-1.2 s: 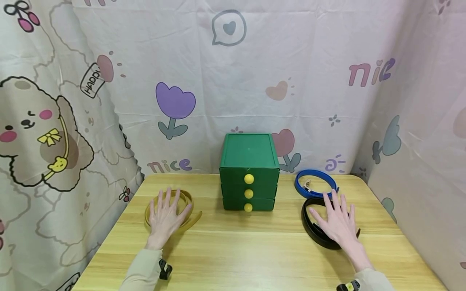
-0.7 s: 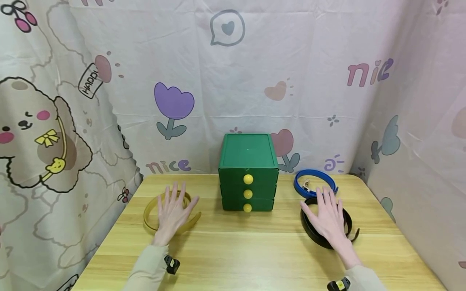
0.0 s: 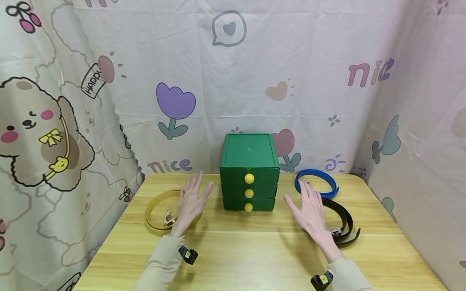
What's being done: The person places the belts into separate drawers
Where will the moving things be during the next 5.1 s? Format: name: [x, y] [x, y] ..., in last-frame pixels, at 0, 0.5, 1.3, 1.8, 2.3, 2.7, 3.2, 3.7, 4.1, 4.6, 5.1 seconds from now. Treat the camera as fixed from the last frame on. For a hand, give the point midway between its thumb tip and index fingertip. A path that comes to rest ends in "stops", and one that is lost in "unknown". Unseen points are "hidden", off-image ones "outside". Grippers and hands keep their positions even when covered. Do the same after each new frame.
left hand: [200, 178] [208, 169] [214, 162] [216, 159] [219, 161] stops
right hand: [289, 190] [279, 189] [263, 187] [255, 186] [248, 185] [245, 184] stops

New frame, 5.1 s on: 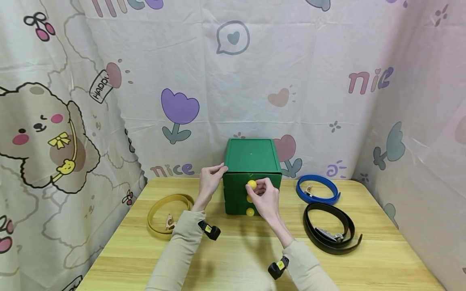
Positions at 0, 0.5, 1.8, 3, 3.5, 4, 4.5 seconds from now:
green drawer with yellow knob: [252, 181] [252, 183] [251, 186] [253, 188] [253, 190] [253, 192] [253, 194]
right hand: [246, 187] [246, 188] [246, 192] [246, 196] [246, 198] [246, 200] [246, 203]

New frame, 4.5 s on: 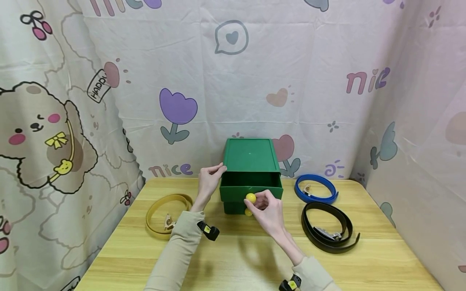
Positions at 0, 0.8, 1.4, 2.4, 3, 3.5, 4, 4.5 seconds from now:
green drawer with yellow knob: [251, 194] [251, 197] [251, 199] [251, 204] [252, 205] [252, 207] stops
right hand: [244, 202] [246, 206] [246, 210] [246, 214] [245, 216] [247, 218] [246, 220] [246, 222]

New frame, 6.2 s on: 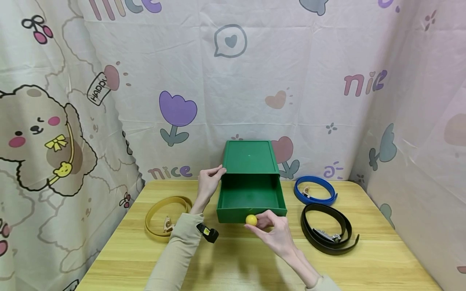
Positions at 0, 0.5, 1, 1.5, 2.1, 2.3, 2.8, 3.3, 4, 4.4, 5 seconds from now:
right hand: [246, 228] [246, 228] [253, 224] [277, 221] [313, 232] [321, 236] [326, 244] [334, 246] [331, 248] [325, 247] [325, 247]

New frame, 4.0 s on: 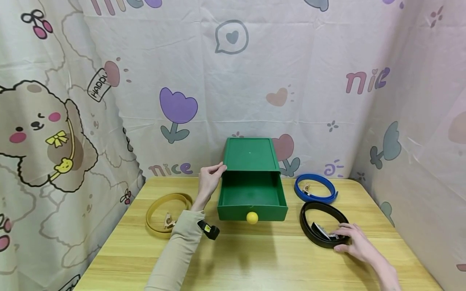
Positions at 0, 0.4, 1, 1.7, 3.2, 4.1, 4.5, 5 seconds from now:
coiled black belt: [325, 225] [323, 224] [324, 224] [324, 224] [324, 217] [319, 197] [311, 192] [291, 190]
right hand: [331, 245] [325, 245] [325, 245] [325, 244] [326, 236] [322, 218] [316, 213] [295, 208]

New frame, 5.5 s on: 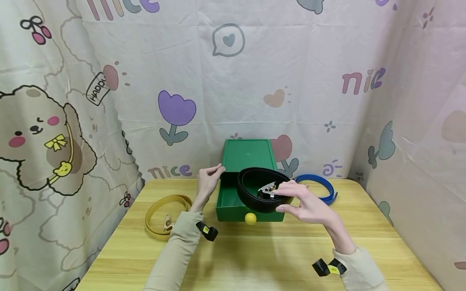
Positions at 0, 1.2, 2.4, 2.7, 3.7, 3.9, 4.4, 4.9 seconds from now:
coiled black belt: [265, 190] [250, 192] [245, 190] stops
right hand: [270, 206] [254, 202] [246, 197] [247, 199] stops

